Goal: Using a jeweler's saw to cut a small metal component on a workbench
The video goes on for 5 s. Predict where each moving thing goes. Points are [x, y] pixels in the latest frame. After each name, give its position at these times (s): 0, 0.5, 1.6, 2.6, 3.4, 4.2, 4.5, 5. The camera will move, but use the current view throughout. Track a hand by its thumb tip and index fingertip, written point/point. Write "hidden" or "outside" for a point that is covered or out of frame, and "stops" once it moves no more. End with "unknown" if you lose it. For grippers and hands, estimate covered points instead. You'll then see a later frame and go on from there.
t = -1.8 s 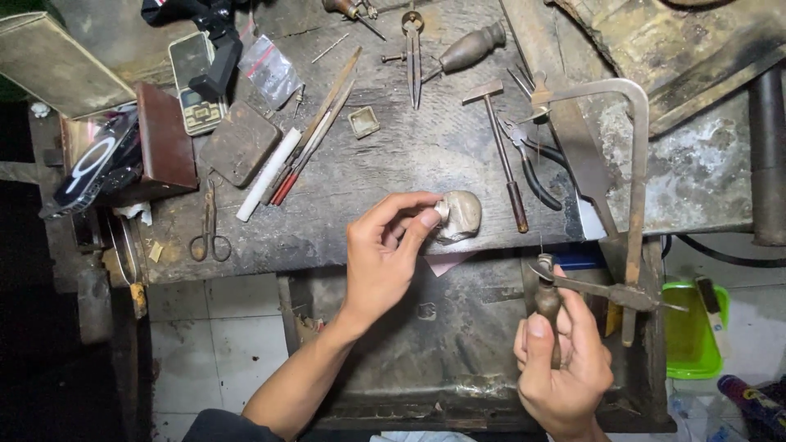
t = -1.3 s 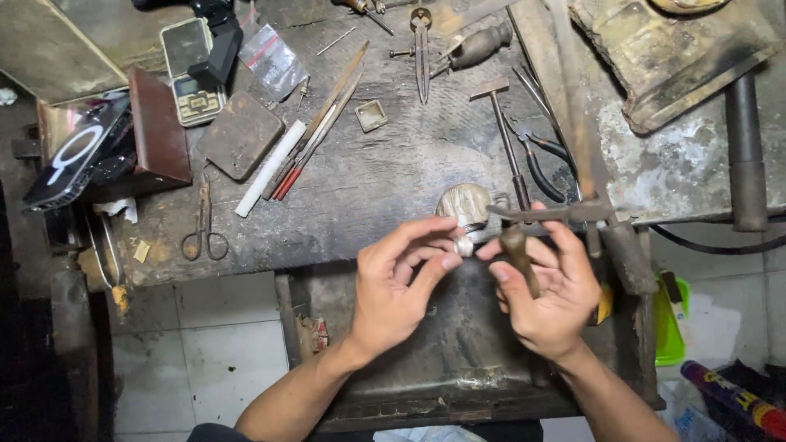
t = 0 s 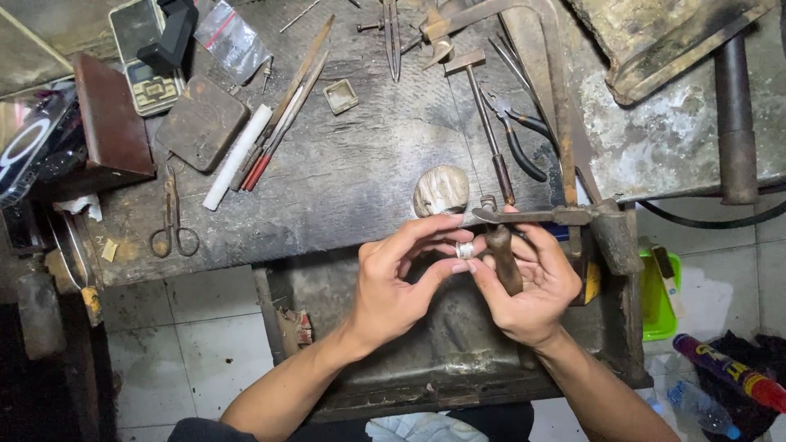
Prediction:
jeweler's saw with wooden handle: [565, 147] [585, 149] [553, 142] [568, 143] [541, 140] [470, 180] [443, 190] [417, 215]
small silver ring: [464, 249] [460, 249] [460, 260] [466, 258] [361, 206] stops
white wax candle stick: [237, 157] [237, 157] [237, 157] [237, 157] [237, 157] [237, 157] [234, 158] [338, 233]
left hand: [468, 260]/[460, 218] [464, 261]/[453, 216] [479, 273]/[462, 231] [473, 267]/[462, 228] [368, 214]/[360, 190] [241, 219]/[202, 192] [224, 198]/[200, 182] [300, 278]/[311, 247]
right hand: [471, 259]/[512, 211] [469, 257]/[515, 208] [473, 259]/[503, 218] [476, 261]/[510, 215] [467, 265]/[497, 227] [444, 288]/[475, 251] [443, 290]/[471, 255] [441, 289]/[456, 267]

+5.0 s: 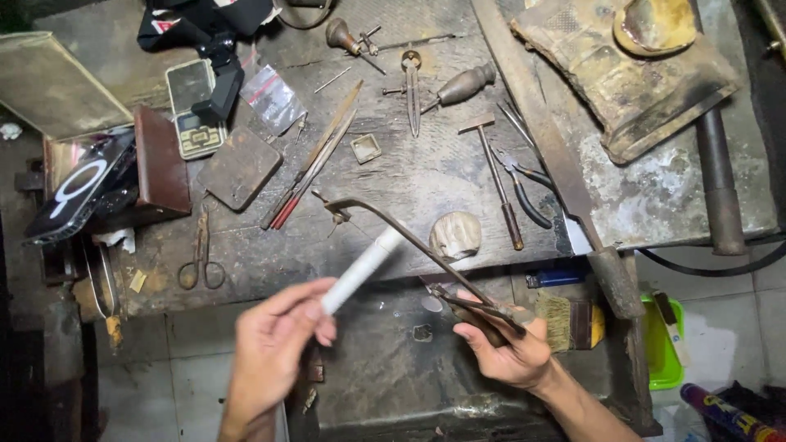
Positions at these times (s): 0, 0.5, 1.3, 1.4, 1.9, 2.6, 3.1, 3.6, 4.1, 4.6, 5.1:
jeweler's saw with wooden handle: [432, 255] [434, 257] [426, 265] [437, 254] [421, 261] [465, 223] [526, 215] [547, 192] [542, 191] [548, 194] [586, 185]
small silver ring: [382, 245] [382, 245] [382, 245] [382, 245] [382, 245] [382, 245] [418, 244] [457, 243] [455, 237] stops
white wax candle stick: [361, 270] [415, 301] [316, 247] [354, 269] [321, 258] [267, 200] stops
left hand: [322, 312]/[334, 282] [391, 353]/[411, 314] [299, 310]/[316, 267] [326, 325]/[344, 282] [285, 317]/[317, 279] [279, 249]/[264, 221] [395, 258]/[403, 241] [464, 251]/[459, 234] [461, 246]/[457, 229] [463, 245]/[455, 223] [455, 243]/[455, 231]
right hand: [455, 327]/[470, 305] [456, 333]/[470, 307] [454, 335]/[468, 306] [454, 338]/[470, 308] [452, 328]/[463, 305] [472, 311]/[488, 291] [493, 308]/[510, 291] [500, 295]/[520, 273] [498, 298]/[519, 277] [500, 298]/[524, 277] [509, 309]/[557, 261]

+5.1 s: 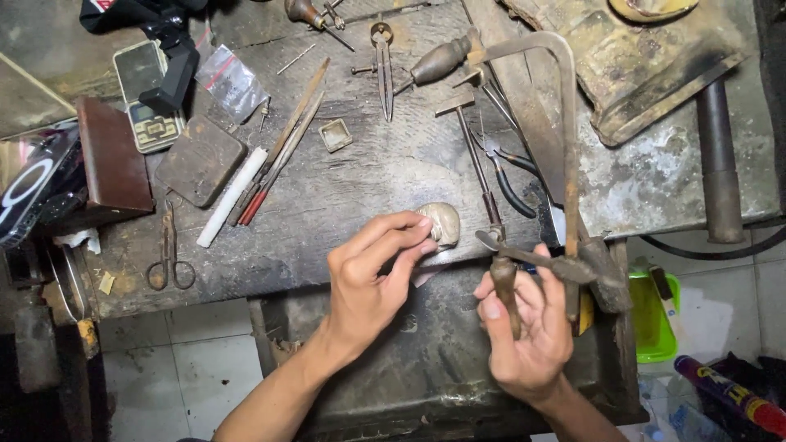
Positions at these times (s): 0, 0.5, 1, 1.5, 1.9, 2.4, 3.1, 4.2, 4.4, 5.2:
jeweler's saw with wooden handle: [571, 172] [467, 216] [464, 216] [470, 216] [466, 214] [469, 224] [471, 229] [478, 264] [467, 223] [469, 232]
right hand: [490, 305]/[539, 255] [467, 321]/[466, 299] [463, 319]/[461, 297] [463, 328]/[466, 303] [465, 321]/[464, 295] [467, 329]/[467, 304] [473, 334]/[473, 313] [489, 363]/[478, 349] [470, 328]/[470, 304] [470, 335]/[472, 311]

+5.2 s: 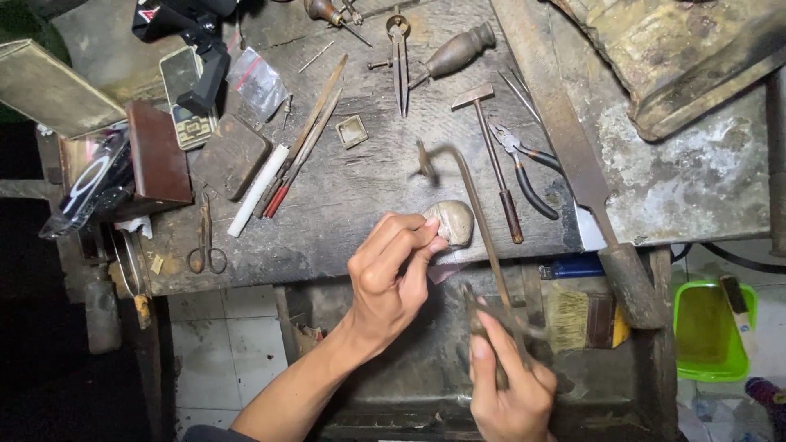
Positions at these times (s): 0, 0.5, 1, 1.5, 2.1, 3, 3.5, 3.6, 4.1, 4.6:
jeweler's saw with wooden handle: [486, 233] [496, 252] [506, 267] [496, 250] [490, 233] [491, 261] [497, 270] [489, 253] [482, 226] [486, 252]
right hand: [481, 341]/[485, 316] [491, 352]/[489, 335] [497, 368]/[495, 348] [483, 353]/[488, 333] [482, 343]/[482, 318] [483, 360]/[485, 339] [494, 368]/[489, 350] [487, 354]/[487, 332] [479, 334]/[483, 310] [473, 350]/[483, 324]

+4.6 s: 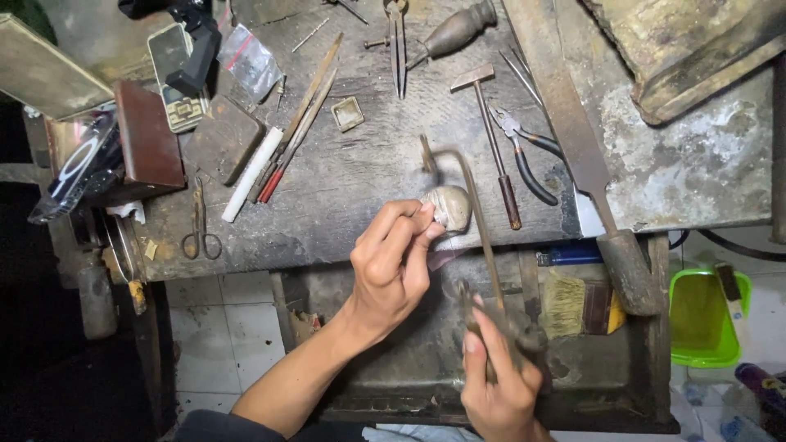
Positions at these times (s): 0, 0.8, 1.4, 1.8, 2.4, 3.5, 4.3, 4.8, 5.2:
jeweler's saw with wooden handle: [485, 239] [488, 257] [507, 227] [501, 218] [491, 210] [497, 243] [500, 237] [483, 204] [487, 212]
right hand: [470, 338]/[480, 312] [476, 347]/[481, 324] [494, 332]/[496, 312] [488, 327]/[492, 307] [482, 320]/[484, 300] [507, 360]/[502, 324] [512, 350]/[503, 329] [491, 324]/[489, 295] [493, 332]/[491, 303]

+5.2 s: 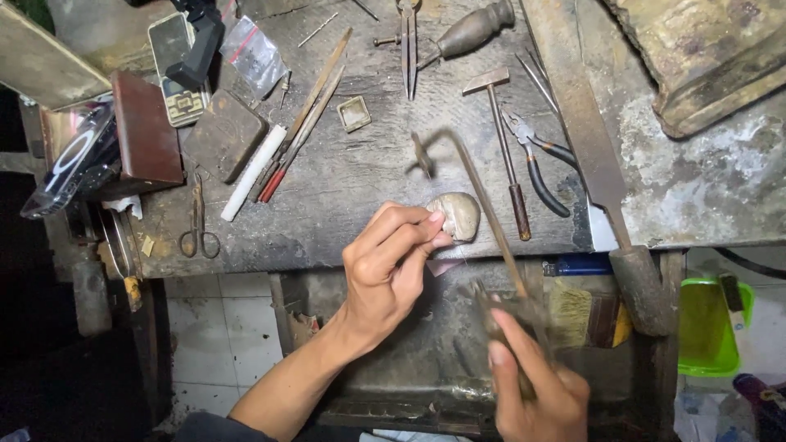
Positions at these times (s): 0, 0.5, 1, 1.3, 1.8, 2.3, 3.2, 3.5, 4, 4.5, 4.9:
jeweler's saw with wooden handle: [494, 221] [507, 251] [489, 210] [491, 230] [487, 225] [497, 260] [494, 237] [499, 256] [489, 224] stops
right hand: [496, 346]/[495, 315] [525, 383]/[522, 342] [497, 336]/[498, 304] [505, 348]/[504, 325] [491, 344]/[495, 317] [506, 371]/[498, 344] [497, 344]/[494, 321] [506, 373]/[502, 350] [491, 339]/[495, 314] [485, 340]/[488, 314] [484, 343]/[487, 316]

